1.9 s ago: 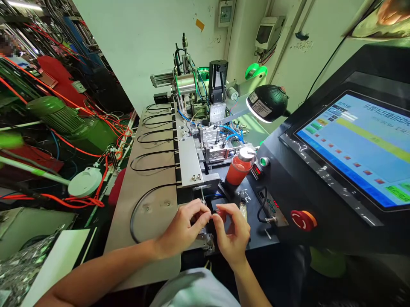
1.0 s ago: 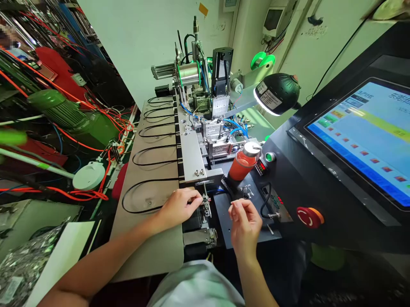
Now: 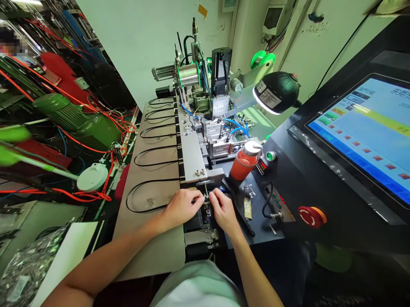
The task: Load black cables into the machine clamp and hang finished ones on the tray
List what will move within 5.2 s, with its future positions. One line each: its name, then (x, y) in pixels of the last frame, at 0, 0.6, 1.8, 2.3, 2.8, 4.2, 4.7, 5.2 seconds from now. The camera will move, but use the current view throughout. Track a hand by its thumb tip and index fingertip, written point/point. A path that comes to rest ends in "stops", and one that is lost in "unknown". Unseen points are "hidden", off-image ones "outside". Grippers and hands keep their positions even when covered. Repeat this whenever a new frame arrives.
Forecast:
black cable: (127, 202) (122, 195) (130, 177) stops
black cable: hidden hidden hidden hidden (56, 260) (115, 223) (117, 215) (118, 213)

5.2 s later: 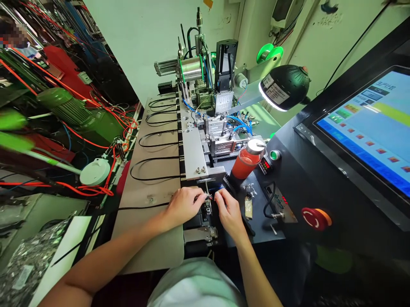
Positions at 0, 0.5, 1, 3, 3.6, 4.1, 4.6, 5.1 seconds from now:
black cable: (117, 209) (119, 203) (118, 201) (116, 181) (122, 195) (134, 210) (127, 201) (128, 201)
left hand: (205, 194)/(202, 205) (199, 199)/(208, 197) (199, 198)/(199, 199) (123, 163)/(136, 169) (209, 208)/(208, 214) (214, 206)/(214, 214) (202, 193)/(202, 204) (203, 194)/(202, 203)
right hand: (216, 193)/(216, 204) (212, 192)/(214, 203) (216, 198)/(208, 197) (228, 210)/(220, 215) (213, 210)/(214, 221) (219, 208)/(214, 213) (234, 200)/(228, 204) (215, 193)/(216, 204)

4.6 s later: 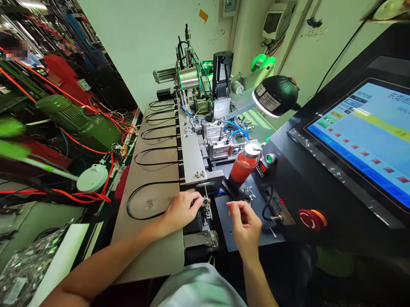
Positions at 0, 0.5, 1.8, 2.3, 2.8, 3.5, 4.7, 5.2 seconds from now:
black cable: (127, 207) (128, 206) (124, 204) (130, 181) stops
black cable: hidden hidden hidden hidden (41, 272) (113, 218) (115, 226) (116, 226)
left hand: (202, 197)/(202, 208) (203, 198)/(202, 207) (198, 204)/(197, 207) (93, 201)/(93, 205) (74, 203)/(81, 202) (210, 212)/(211, 217) (202, 200)/(202, 208) (203, 199)/(203, 206)
right hand: (233, 203)/(227, 208) (215, 197)/(216, 209) (231, 203)/(224, 204) unknown

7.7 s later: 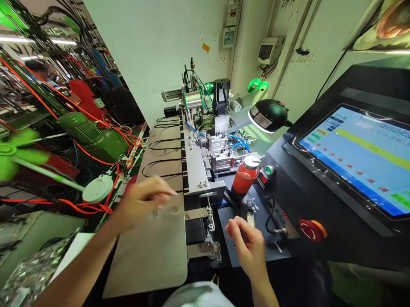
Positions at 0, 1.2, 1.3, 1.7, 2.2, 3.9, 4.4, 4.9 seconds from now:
black cable: (127, 203) (139, 221) (136, 216) (135, 215) (135, 214) (134, 211) (138, 189) (138, 189)
left hand: (178, 203)/(183, 205) (212, 216)/(210, 226) (207, 212)/(206, 222) (205, 209)/(205, 220) (206, 209)/(206, 218) (194, 211)/(193, 212) (110, 219)/(106, 220) (101, 189)/(109, 185)
right hand: (231, 222)/(229, 238) (223, 219)/(220, 226) (227, 217)/(224, 223) (229, 215)/(226, 224) (224, 212)/(222, 222) (248, 226)/(243, 227) unknown

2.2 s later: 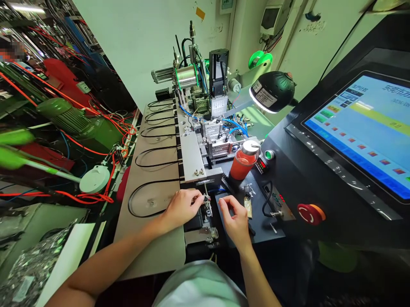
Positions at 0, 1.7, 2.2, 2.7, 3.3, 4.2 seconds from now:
black cable: (129, 205) (128, 202) (131, 179) stops
black cable: hidden hidden hidden (63, 252) (115, 232) (113, 231)
left hand: (202, 196)/(202, 205) (191, 200)/(190, 200) (106, 210)/(102, 211) (89, 181)/(98, 177) (213, 212)/(210, 214) (202, 198)/(203, 206)
right hand: (221, 199)/(219, 208) (244, 211)/(239, 213) unknown

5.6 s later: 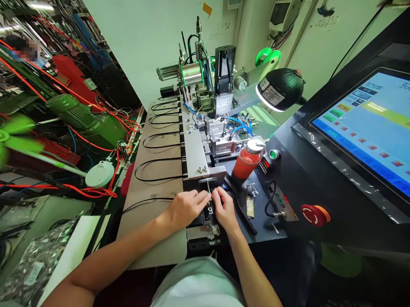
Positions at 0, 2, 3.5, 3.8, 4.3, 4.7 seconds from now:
black cable: (121, 213) hidden (131, 201) stops
right hand: (214, 190)/(216, 202) (235, 204)/(228, 202) (228, 199)/(225, 209) (224, 198)/(222, 207) (214, 191)/(215, 202) (218, 198)/(209, 194)

